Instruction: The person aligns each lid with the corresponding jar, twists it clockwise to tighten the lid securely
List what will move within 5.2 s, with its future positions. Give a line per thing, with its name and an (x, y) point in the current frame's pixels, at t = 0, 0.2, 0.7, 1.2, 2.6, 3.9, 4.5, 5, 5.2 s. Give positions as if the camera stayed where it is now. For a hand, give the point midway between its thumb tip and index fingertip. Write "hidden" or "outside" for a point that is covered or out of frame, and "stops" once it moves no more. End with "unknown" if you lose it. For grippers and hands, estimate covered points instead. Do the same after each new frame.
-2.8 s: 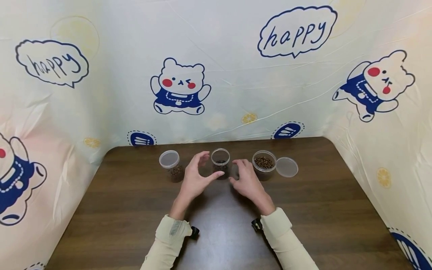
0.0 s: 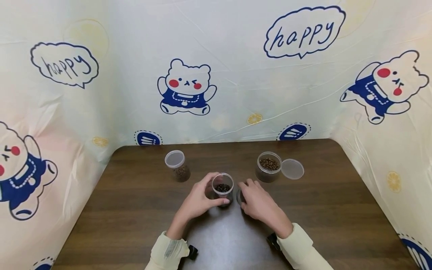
small clear plastic lid: (241, 196) (241, 201) (242, 203) (246, 202) (250, 196) (228, 185) (222, 187) stops
right hand: (234, 195) (235, 202) (234, 204) (241, 204) (242, 197) (218, 186) (213, 189) stops

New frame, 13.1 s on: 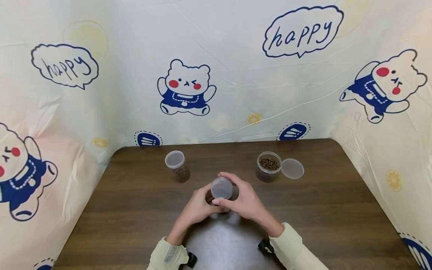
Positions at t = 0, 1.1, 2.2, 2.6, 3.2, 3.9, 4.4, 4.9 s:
narrow clear jar of coffee beans: (222, 197) (222, 196) (223, 196) (224, 194) (225, 181) (228, 166) (224, 163) (224, 162)
small clear plastic lid: (222, 187) (223, 188) (222, 188) (223, 186) (225, 173) (228, 158) (224, 156) (224, 155)
left hand: (220, 196) (220, 197) (214, 198) (215, 195) (216, 182) (218, 167) (215, 165) (215, 164)
right hand: (210, 188) (211, 187) (219, 200) (220, 197) (222, 184) (225, 169) stops

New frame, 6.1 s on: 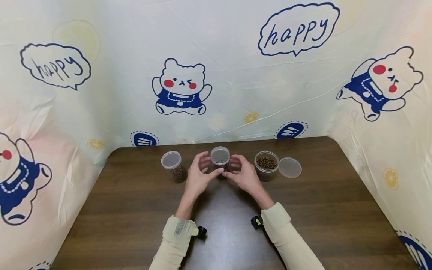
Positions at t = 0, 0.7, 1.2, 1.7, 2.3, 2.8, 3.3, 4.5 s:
left hand: (209, 161) (213, 157) (240, 162) (253, 163) (258, 163) (259, 164) (262, 164) (257, 167)
right hand: (221, 165) (230, 162) (254, 154) (282, 154) (284, 162) (283, 164) (283, 166) (277, 167)

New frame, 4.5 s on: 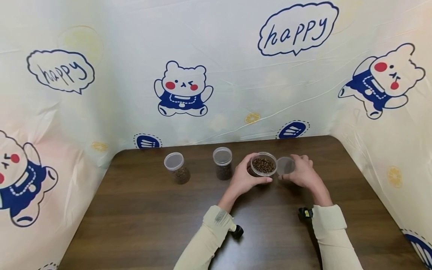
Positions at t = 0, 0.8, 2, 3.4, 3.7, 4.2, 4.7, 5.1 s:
wide clear jar of coffee beans: (263, 167) (237, 192) (224, 201) stops
large clear plastic lid: (286, 167) (262, 186) (253, 199) (255, 198) (253, 196) (243, 191) (226, 196) (224, 197)
left hand: (259, 167) (234, 192) (220, 201) stops
right hand: (279, 166) (256, 187) (248, 201) (247, 198) (245, 196) (231, 191) (218, 197) (215, 198)

